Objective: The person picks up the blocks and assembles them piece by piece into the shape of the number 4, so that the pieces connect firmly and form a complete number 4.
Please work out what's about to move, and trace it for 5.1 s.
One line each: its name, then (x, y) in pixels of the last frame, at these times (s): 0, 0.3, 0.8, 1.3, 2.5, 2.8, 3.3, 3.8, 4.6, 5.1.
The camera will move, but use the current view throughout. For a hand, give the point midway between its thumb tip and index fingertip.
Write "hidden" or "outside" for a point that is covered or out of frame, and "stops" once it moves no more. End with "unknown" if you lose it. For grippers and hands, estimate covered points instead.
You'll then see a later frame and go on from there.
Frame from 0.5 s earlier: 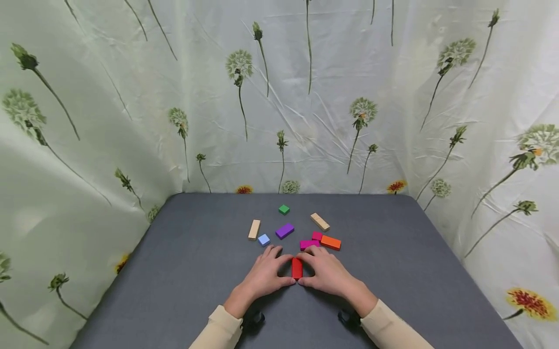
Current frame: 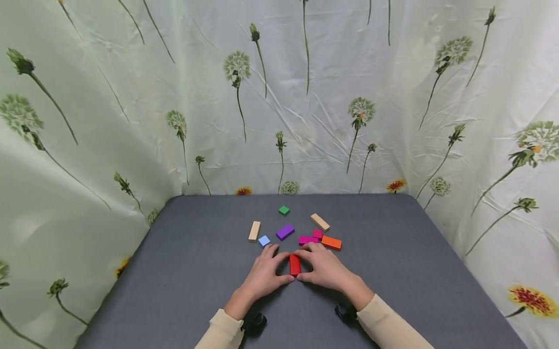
long magenta block: (308, 240) (308, 240) (308, 240) (307, 241) (308, 241) (307, 239) (301, 236) (295, 242) (294, 246) (294, 247)
right hand: (293, 268) (294, 265) (306, 242) (308, 243) (306, 242) (304, 237) (298, 228) (293, 236) (288, 245) (288, 247)

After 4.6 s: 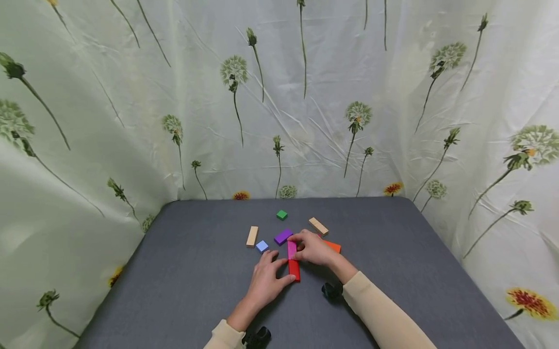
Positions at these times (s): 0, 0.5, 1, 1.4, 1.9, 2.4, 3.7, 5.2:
small pink square block: (317, 238) (317, 238) (317, 238) (317, 238) (317, 238) (316, 239) (311, 240) (298, 241)
right hand: (287, 250) (287, 251) (287, 251) (290, 246) (307, 239) (310, 242) (307, 243) (293, 243)

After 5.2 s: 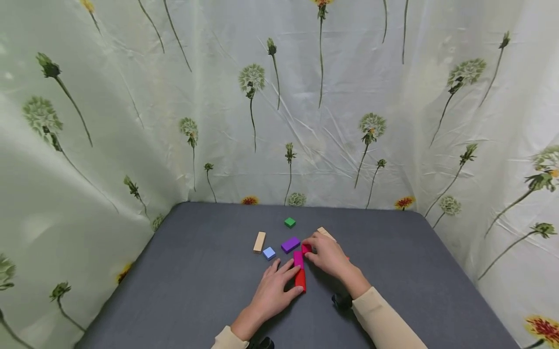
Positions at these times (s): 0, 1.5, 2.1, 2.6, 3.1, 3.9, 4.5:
right hand: (301, 251) (293, 248) (294, 248) (294, 248) (296, 244) (320, 232) (322, 234)

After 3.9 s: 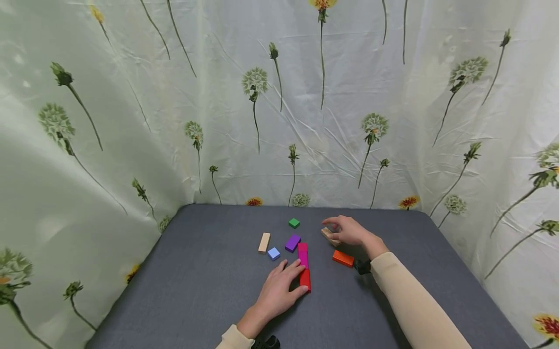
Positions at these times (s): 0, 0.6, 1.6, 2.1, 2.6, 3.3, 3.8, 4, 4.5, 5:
plain wooden block: (329, 236) (329, 236) (331, 236) (331, 237) (330, 237) (332, 236) (331, 234) (329, 230) (323, 225) (314, 225)
right hand: (324, 232) (326, 234) (325, 237) (325, 237) (325, 239) (327, 235) (325, 231) (323, 226) (318, 221) (311, 221)

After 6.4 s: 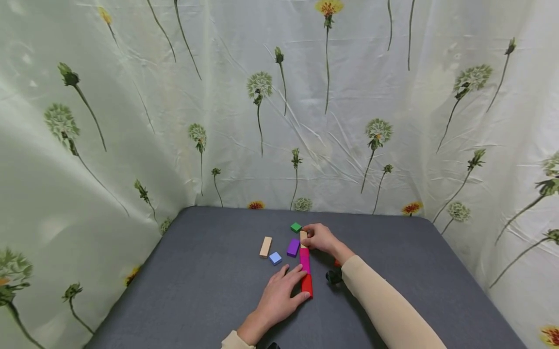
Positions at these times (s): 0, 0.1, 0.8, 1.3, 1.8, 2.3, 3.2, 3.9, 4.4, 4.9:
orange rectangular block: (337, 263) (337, 263) (337, 263) (337, 263) (337, 263) (337, 263) (349, 263) (348, 263) (343, 259) (333, 251)
right hand: (300, 237) (300, 238) (299, 238) (300, 237) (307, 232) (318, 242) (337, 264) (340, 268) (334, 264) (325, 254)

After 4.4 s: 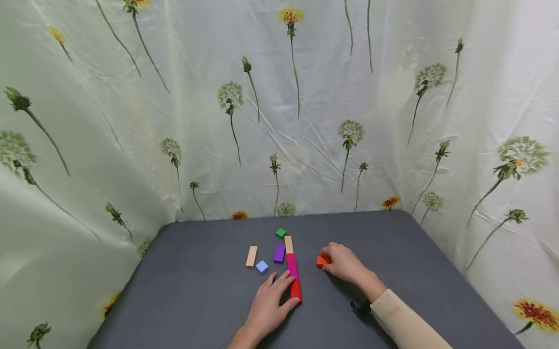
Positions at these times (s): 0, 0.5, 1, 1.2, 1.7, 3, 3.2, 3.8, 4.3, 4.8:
orange rectangular block: (324, 261) (315, 253) (307, 252) (304, 252) (302, 253) stops
right hand: (319, 266) (310, 257) (302, 255) (299, 255) (297, 257) (296, 258) (297, 259) (299, 265) stops

